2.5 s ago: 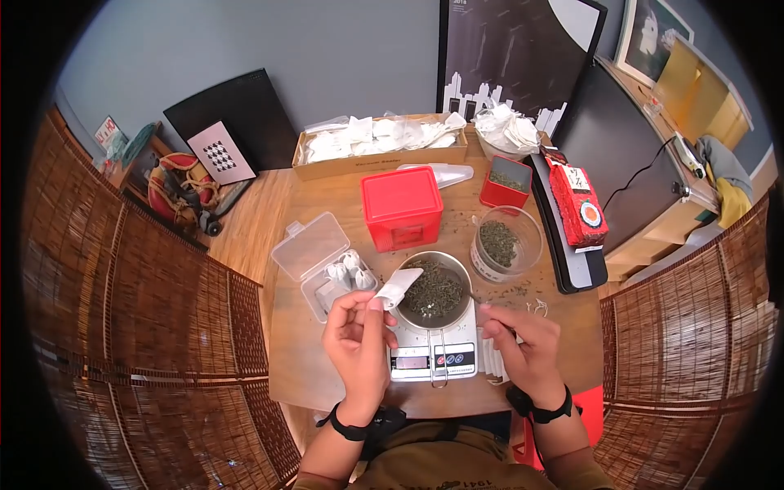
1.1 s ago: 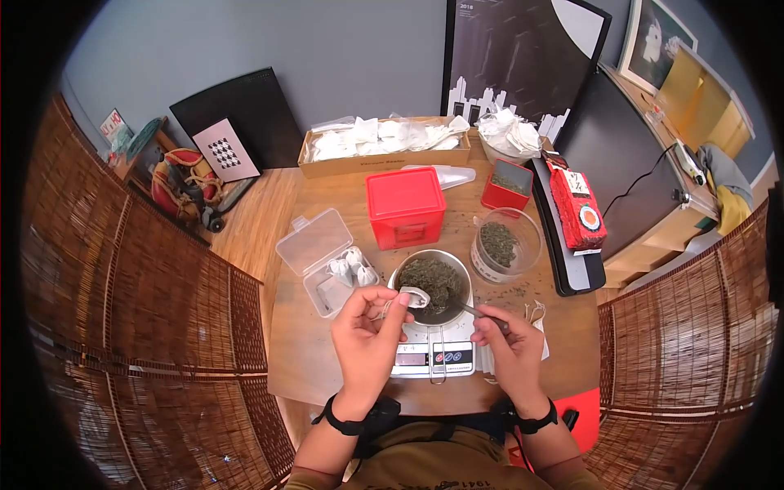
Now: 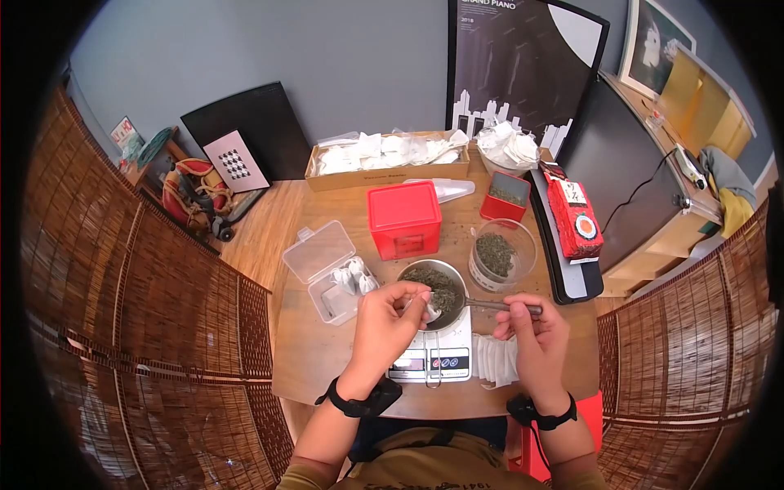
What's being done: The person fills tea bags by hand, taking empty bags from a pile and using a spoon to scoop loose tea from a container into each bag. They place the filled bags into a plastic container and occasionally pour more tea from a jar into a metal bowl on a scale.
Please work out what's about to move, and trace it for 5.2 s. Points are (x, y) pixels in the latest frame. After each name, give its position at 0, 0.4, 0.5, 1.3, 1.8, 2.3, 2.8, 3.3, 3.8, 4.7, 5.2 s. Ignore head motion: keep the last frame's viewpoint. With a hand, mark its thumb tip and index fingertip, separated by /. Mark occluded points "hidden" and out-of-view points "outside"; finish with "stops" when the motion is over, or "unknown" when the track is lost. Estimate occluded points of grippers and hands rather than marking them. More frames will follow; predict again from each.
metal spoon: (480, 304) (463, 311) (460, 312) (469, 320) (461, 324) (454, 319) (468, 316) (485, 307) (467, 309) (464, 314) (457, 317)
white drawstring tea bag: (430, 310) (427, 312) (424, 311) (419, 304) (405, 295) (403, 297) (417, 305) (427, 305) (426, 310) (414, 297) (412, 300)
left hand: (426, 294)/(428, 293) (421, 293)/(424, 292) (419, 293)/(422, 291) (411, 293)/(412, 287) (398, 288)/(398, 276) (392, 286)/(394, 275) (406, 293)/(407, 287) (420, 294)/(421, 293) (420, 293)/(421, 293) (405, 288)/(407, 283) (403, 291)/(405, 287)
right hand: (516, 306)/(506, 299) (476, 327)/(479, 313) (472, 331)/(476, 318) (481, 348)/(483, 334) (480, 327)/(478, 322) (466, 327)/(463, 321) (489, 324)/(484, 315) (521, 315)/(512, 308) (492, 321)/(489, 313) (486, 322)/(486, 316) (471, 327)/(473, 320)

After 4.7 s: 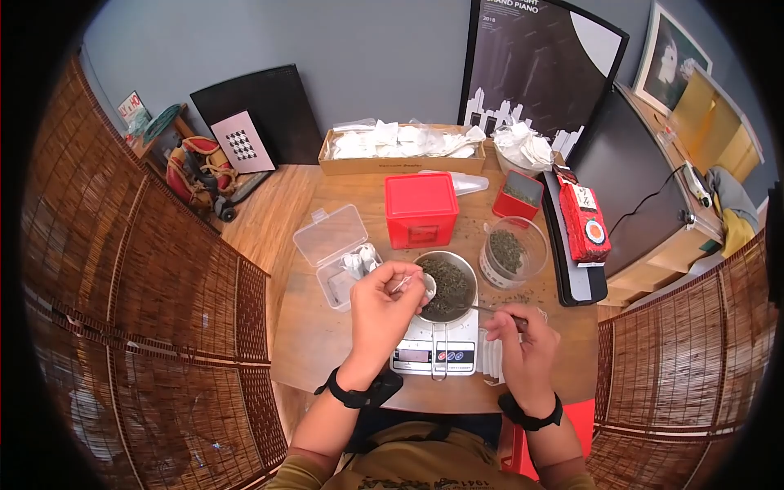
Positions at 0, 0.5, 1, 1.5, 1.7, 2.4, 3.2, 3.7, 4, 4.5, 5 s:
metal spoon: (478, 307) (469, 310) (480, 306) (499, 301) (500, 302) (479, 311) (483, 308) (468, 312) (472, 309) (491, 303) (488, 306)
white drawstring tea bag: (428, 287) (425, 290) (430, 293) (443, 294) (444, 296) (440, 300) (426, 283) (422, 283) (426, 288) (439, 295) (437, 300)
left hand: (420, 277)/(422, 273) (418, 280)/(419, 276) (419, 282)/(423, 280) (434, 283)/(438, 282) (435, 283)/(439, 282) (432, 280)/(434, 279) (419, 272)/(419, 271) (415, 272)/(415, 268) (417, 274)/(418, 273) (429, 283)/(433, 279) (432, 279)/(434, 277)
right hand: (499, 317)/(499, 311) (482, 321)/(484, 314) (501, 317)/(498, 308) (536, 310)/(527, 303) (528, 311)/(523, 303) (487, 333)/(493, 320) (495, 329)/(499, 318) (476, 321)/(476, 315) (485, 320)/(483, 311) (516, 313)/(510, 307) (510, 321)/(507, 309)

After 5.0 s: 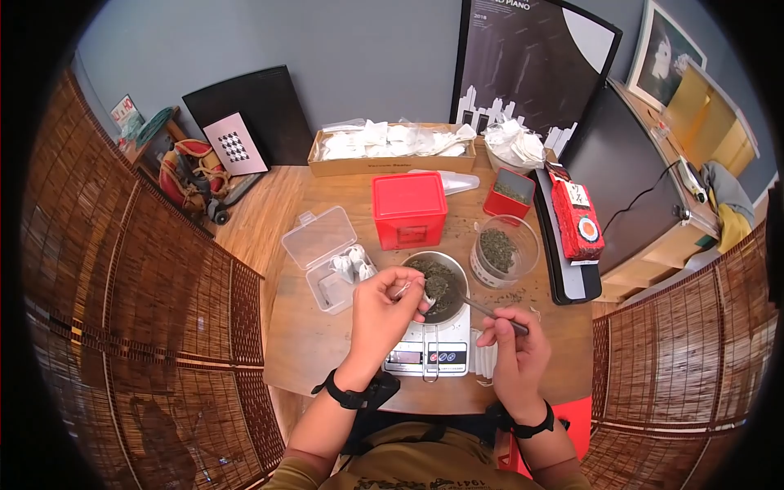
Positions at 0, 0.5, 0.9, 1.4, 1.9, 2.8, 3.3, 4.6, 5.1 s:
metal spoon: (478, 307) (463, 313) (467, 309) (455, 318) (455, 311) (482, 300) (462, 305) (457, 325) (456, 318)
white drawstring tea bag: (426, 301) (425, 296) (419, 297) (406, 287) (414, 289) (426, 293) (421, 296) (407, 292) (413, 286)
left hand: (421, 281)/(423, 278) (416, 281)/(419, 279) (410, 283)/(410, 277) (397, 277)/(397, 269) unknown
right hand: (501, 323)/(497, 310) (474, 338)/(477, 325) (480, 336)/(478, 323) (467, 323)/(464, 317) (464, 322)/(462, 310) (511, 313)/(504, 303) (481, 328)/(478, 317) (477, 340)/(474, 331) (476, 335)/(470, 327)

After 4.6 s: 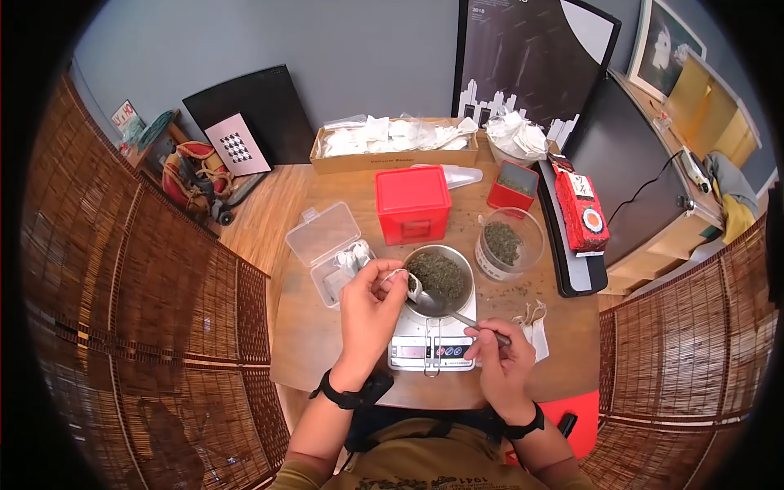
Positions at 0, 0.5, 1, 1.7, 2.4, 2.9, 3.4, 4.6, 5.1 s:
metal spoon: (462, 318) (460, 312) (463, 312) (469, 302) (493, 295) (478, 300) (470, 300) (464, 306) (487, 300)
white drawstring tea bag: (412, 287) (417, 281) (413, 282) (420, 287) (434, 290) (430, 293) (429, 287) (416, 282) (434, 292)
left hand: (403, 276)/(401, 267) (406, 278)/(403, 270) (402, 268)/(403, 261) (409, 275)/(408, 265) (425, 279)/(423, 266) (423, 276)/(421, 264) (419, 274)/(417, 263) (405, 272)/(400, 256) (423, 279)/(419, 264)
right hand: (483, 334)/(479, 324) (481, 328)/(476, 321) (490, 316)/(485, 312) (484, 314)/(482, 305) (520, 307)/(515, 300) (494, 318)/(492, 308) (481, 329)/(480, 315) (475, 317)/(476, 310) (510, 314)/(506, 305)

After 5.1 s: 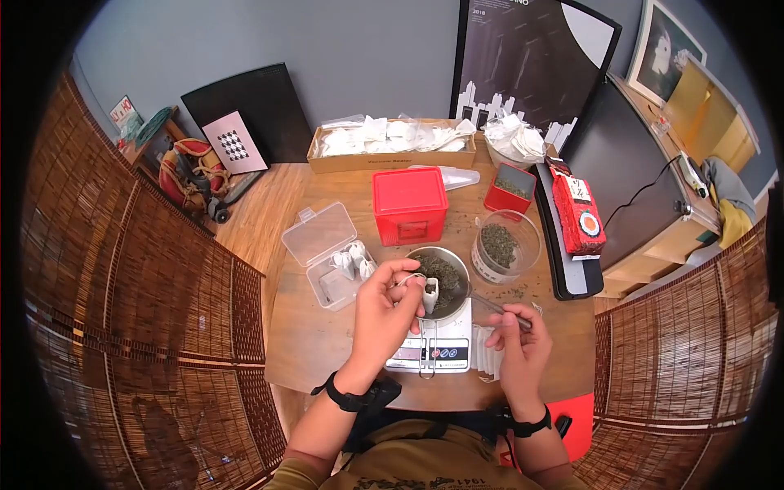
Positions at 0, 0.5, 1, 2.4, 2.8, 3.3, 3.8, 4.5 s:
metal spoon: (483, 303) (476, 306) (466, 314) (451, 309) (438, 289) stops
white drawstring tea bag: (430, 294) (428, 295) (428, 293) (428, 297) (432, 303) (426, 311) (354, 292) (348, 285)
left hand: (419, 280)/(416, 265) (423, 281)/(420, 267) (419, 283)/(417, 267) (424, 288)/(426, 283) (421, 290)/(425, 286) (406, 304)/(408, 291) (344, 320)/(340, 300) (347, 329)/(332, 303)
right hand: (506, 316)/(502, 308) (494, 326)/(494, 314) (481, 338)/(478, 325) (453, 331)/(465, 302) (433, 322)/(440, 287) (426, 326)/(422, 301) (357, 296)/(355, 287) (349, 277)/(354, 272)

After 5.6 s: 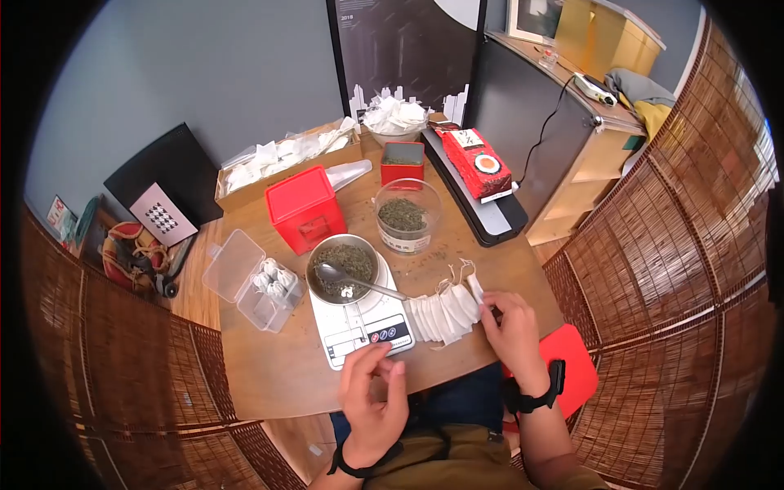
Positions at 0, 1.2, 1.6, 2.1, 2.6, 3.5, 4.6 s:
metal spoon: (361, 283) (361, 283) (361, 283) (380, 280) (371, 258) (339, 254) (358, 279)
white drawstring tea bag: (477, 290) (420, 371) (341, 340) (297, 286) (293, 282) (342, 298) (287, 280)
left hand: (395, 365)/(387, 346) (408, 390)/(407, 377) (334, 369)/(326, 359) (284, 307)/(284, 298) (278, 298)/(277, 283) (311, 312)/(314, 293) (263, 289)/(272, 279)
right hand: (482, 311)/(487, 304) (442, 379)/(442, 364) (410, 334)/(421, 302) (398, 284)/(400, 274) (398, 275)/(383, 256) (366, 283)/(364, 268) (375, 279)/(373, 273)

